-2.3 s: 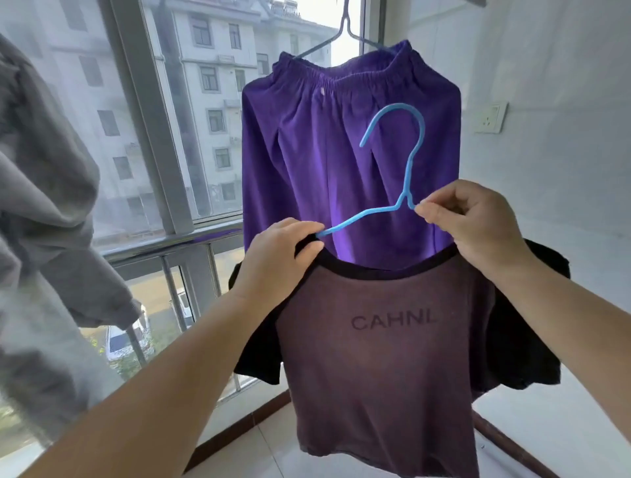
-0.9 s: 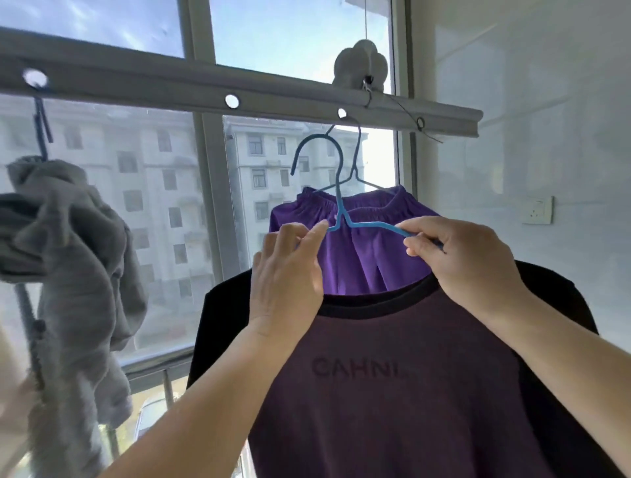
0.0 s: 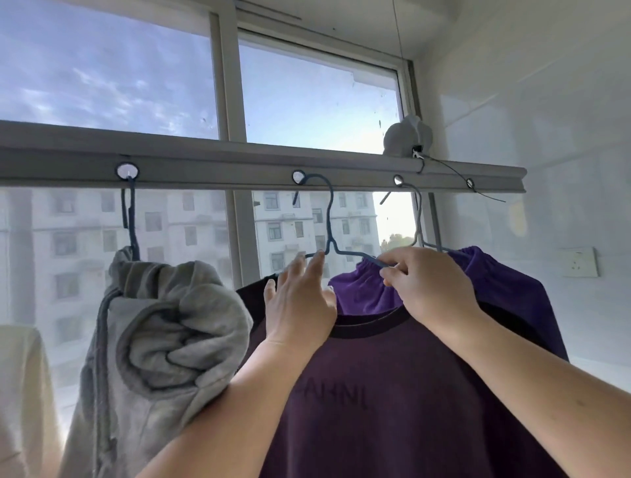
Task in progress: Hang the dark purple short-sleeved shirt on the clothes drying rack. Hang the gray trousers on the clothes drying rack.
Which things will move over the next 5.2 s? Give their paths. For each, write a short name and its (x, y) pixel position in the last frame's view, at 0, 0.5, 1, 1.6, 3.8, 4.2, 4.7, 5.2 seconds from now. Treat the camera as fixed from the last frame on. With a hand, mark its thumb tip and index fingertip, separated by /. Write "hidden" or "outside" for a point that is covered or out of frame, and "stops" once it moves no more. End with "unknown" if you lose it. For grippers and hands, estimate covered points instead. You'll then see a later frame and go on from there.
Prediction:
dark purple T-shirt on hanger: (380, 414) outside stops
gray drawstring sweatpants on hanger: (148, 384) (148, 384) (148, 384) outside (216, 421) (215, 387) (225, 376) (231, 407)
left hand: (325, 283)/(318, 237) (319, 271)/(342, 194) (140, 242)/(174, 156) outside (188, 246)/(191, 270) (147, 244)/(151, 252) (134, 278)/(125, 267) (150, 305)/(157, 285)
right hand: (384, 260)/(371, 255) (325, 250)/(301, 257) (174, 245)/(157, 290) (27, 269)/outside (186, 237)/(207, 254) (194, 237)/(215, 242) (198, 236)/(223, 237) (184, 237)/(220, 246)

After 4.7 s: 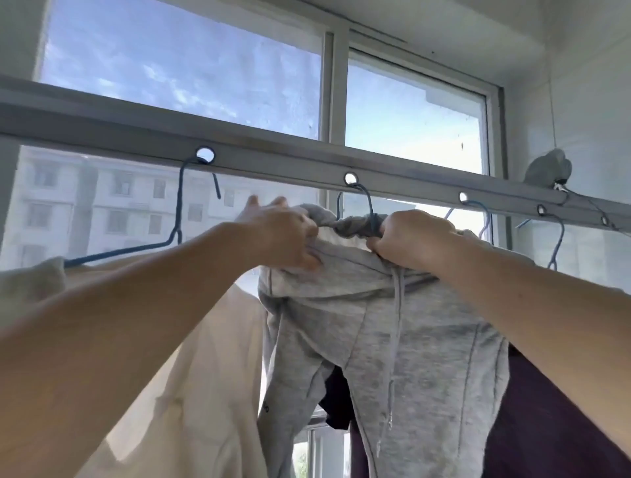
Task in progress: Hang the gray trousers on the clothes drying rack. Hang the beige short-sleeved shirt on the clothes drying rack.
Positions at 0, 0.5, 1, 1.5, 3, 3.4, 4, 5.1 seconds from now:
gray drawstring sweatpants on hanger: (394, 365) (412, 394) (434, 436) (418, 436) outside outside stops
beige Mickey T-shirt on hanger: (202, 404) (202, 404) (202, 404) (202, 404) (202, 404) (202, 404) (201, 442) (200, 450)
left hand: (322, 264)/(307, 253) (337, 289)/(336, 272) (326, 263)/(329, 268) (352, 268)/(350, 268) (295, 296)/(312, 237) (159, 280)/(178, 230) (119, 224)/(145, 222) (163, 257)/(160, 295)
right hand: (369, 234)/(381, 239) (370, 234)/(389, 246) (382, 232)/(399, 256) (382, 231)/(391, 258) (389, 279)/(382, 224) (271, 343)/(277, 284) (115, 274)/(152, 276) (164, 217)/(183, 248)

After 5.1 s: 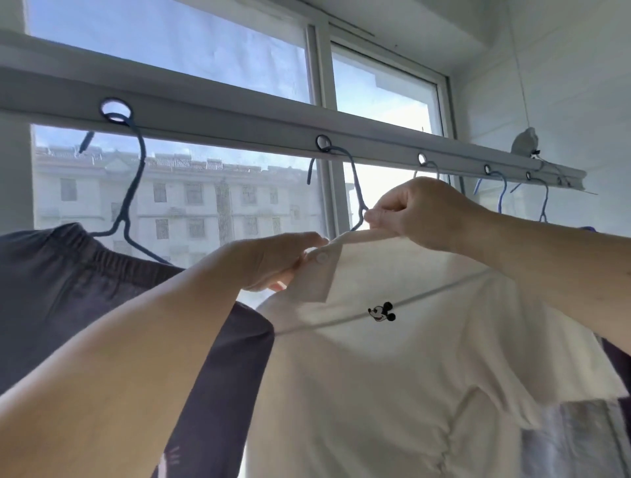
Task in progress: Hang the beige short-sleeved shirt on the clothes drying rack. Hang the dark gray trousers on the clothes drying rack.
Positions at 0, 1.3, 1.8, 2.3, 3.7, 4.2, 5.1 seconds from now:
beige Mickey T-shirt on hanger: (394, 370) (454, 404) (402, 409) (391, 412) (391, 444) stops
dark gray trousers on hanger: (207, 394) (207, 394) (207, 394) (207, 394) outside (278, 455) (209, 427)
left hand: (326, 243)/(330, 273) (328, 269)/(331, 265) (347, 235)/(352, 231) (329, 234)/(334, 239) (94, 255)/(145, 244) (127, 242)/(158, 229) (122, 236)/(137, 294)
right hand: (361, 210)/(370, 232) (389, 203)/(403, 221) (429, 243)/(422, 242) (453, 230)/(451, 234) (184, 224)/(191, 272) (179, 283)/(166, 257) (117, 233)/(128, 268)

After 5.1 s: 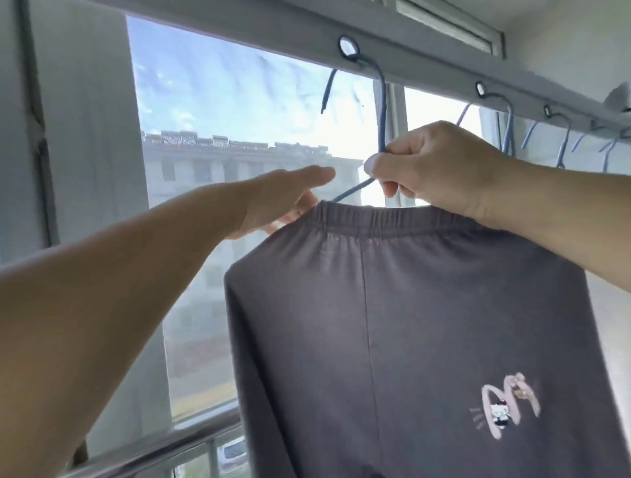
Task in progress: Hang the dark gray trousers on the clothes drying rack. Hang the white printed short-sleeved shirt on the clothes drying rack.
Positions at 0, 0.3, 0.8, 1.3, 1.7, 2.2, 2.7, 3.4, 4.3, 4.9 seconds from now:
dark gray trousers on hanger: (414, 355) (413, 342) (464, 371) (489, 378) (460, 369) (435, 385) outside stops
left hand: (336, 174)/(332, 235) (308, 146)/(266, 199) (334, 218)/(339, 195) (368, 203)/(381, 206) (356, 211)/(371, 216) (328, 221)/(330, 174) (157, 290)/(181, 213) unknown
right hand: (363, 164)/(385, 196) (371, 161)/(391, 193) (412, 153)/(427, 195) (530, 178)/(522, 191) (499, 153)/(487, 150) (441, 179)/(423, 152) (241, 204)/(200, 162) unknown

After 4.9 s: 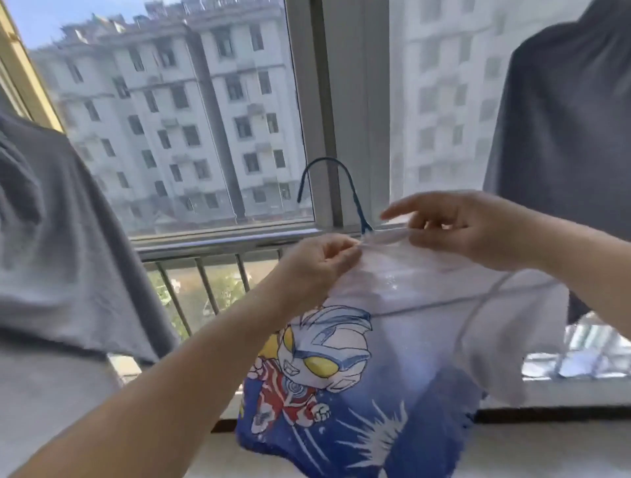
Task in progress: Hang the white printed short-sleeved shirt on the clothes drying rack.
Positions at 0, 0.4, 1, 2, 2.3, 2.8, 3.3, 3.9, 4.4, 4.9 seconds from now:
white Ultraman print T-shirt on hanger: (385, 350) (413, 405) (409, 433) (406, 422) (397, 416) (418, 424) (410, 436) (415, 432) (392, 423) (401, 391)
left hand: (363, 247)/(367, 263) (394, 337)/(398, 347) (408, 369)/(396, 378) (386, 408)/(362, 389) (381, 394)/(364, 377) (377, 393)/(361, 377) (398, 388)/(397, 370) (369, 362)/(373, 350) (344, 342)/(348, 335) (331, 332)/(335, 325)
right hand: (402, 237)/(379, 219) (408, 323)/(400, 328) (396, 365)/(399, 366) (416, 347)/(422, 352) (419, 336)/(424, 337) (414, 342)/(419, 345) (408, 337)/(411, 339) (417, 331)/(415, 336) (447, 338)/(446, 334) (462, 301)/(459, 299)

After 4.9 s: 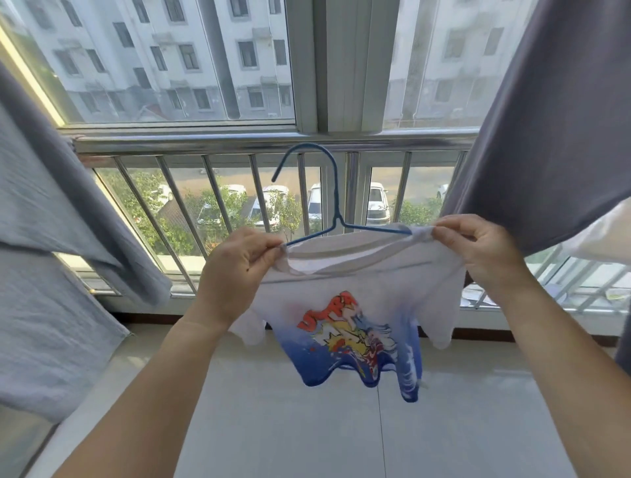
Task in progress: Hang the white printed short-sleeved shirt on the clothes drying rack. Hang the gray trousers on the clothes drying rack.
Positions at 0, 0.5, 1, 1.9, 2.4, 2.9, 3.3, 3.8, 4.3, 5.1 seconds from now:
white Ultraman print T-shirt on hanger: (350, 310) (350, 303) (393, 271) outside outside outside outside outside outside outside
left hand: (278, 247)/(284, 240) (300, 221)/(304, 207) (330, 112)/(327, 88) outside outside outside unknown
right hand: (433, 226)/(429, 224) (404, 215)/(395, 201) (478, 108)/(468, 80) unknown

